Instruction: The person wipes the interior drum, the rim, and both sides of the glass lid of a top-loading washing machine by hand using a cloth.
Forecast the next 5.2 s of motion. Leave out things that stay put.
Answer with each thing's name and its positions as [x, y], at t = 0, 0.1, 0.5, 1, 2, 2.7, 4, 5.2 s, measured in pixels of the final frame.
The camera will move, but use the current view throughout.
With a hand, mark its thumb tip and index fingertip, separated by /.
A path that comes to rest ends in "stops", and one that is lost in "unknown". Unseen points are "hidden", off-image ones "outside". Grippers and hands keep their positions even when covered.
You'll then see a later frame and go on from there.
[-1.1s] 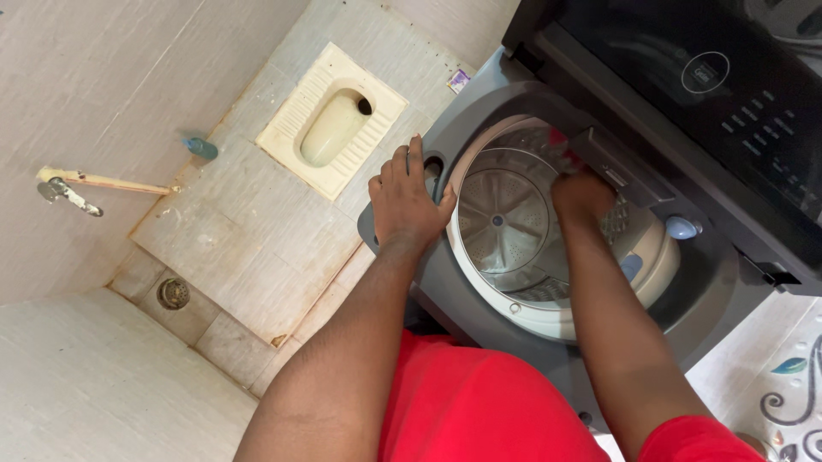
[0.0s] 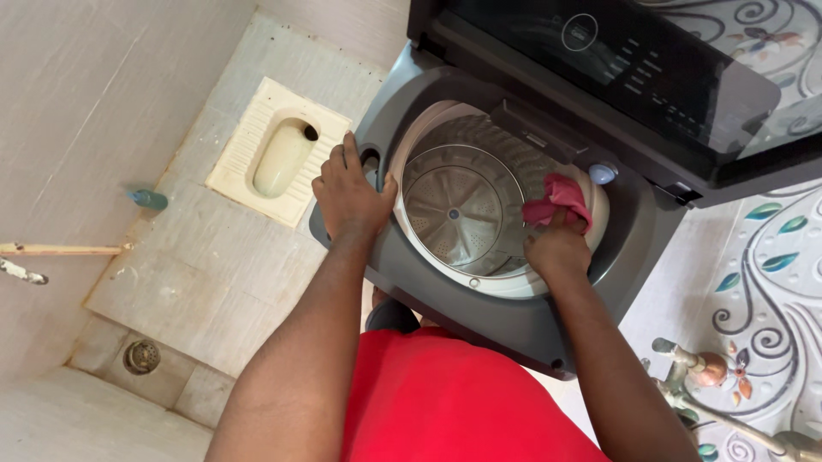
pink cloth: [559, 204] [556, 206] [553, 217] [538, 241] [400, 172] [441, 119] [409, 160] [535, 241]
right hand: [528, 239]/[569, 203] [525, 240]/[574, 204] [515, 251]/[559, 223] [489, 272]/[507, 275] [414, 192]/[413, 155] [447, 138]/[464, 98] [419, 185]/[414, 151] [542, 259]/[541, 253]

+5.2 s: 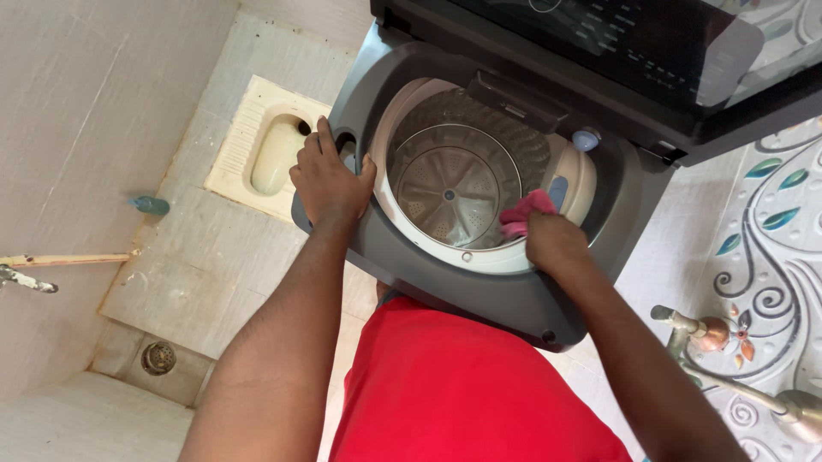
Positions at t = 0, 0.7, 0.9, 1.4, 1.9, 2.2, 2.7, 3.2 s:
pink cloth: [527, 213] [664, 305] [694, 357] [538, 312] [575, 270] [602, 212] [603, 223] [547, 292]
right hand: [535, 231]/[534, 225] [737, 297]/[745, 284] [756, 314]/[804, 275] [625, 313]/[632, 295] [553, 260]/[610, 225] [602, 180]/[687, 181] [585, 221]/[642, 183] [505, 306]/[535, 266]

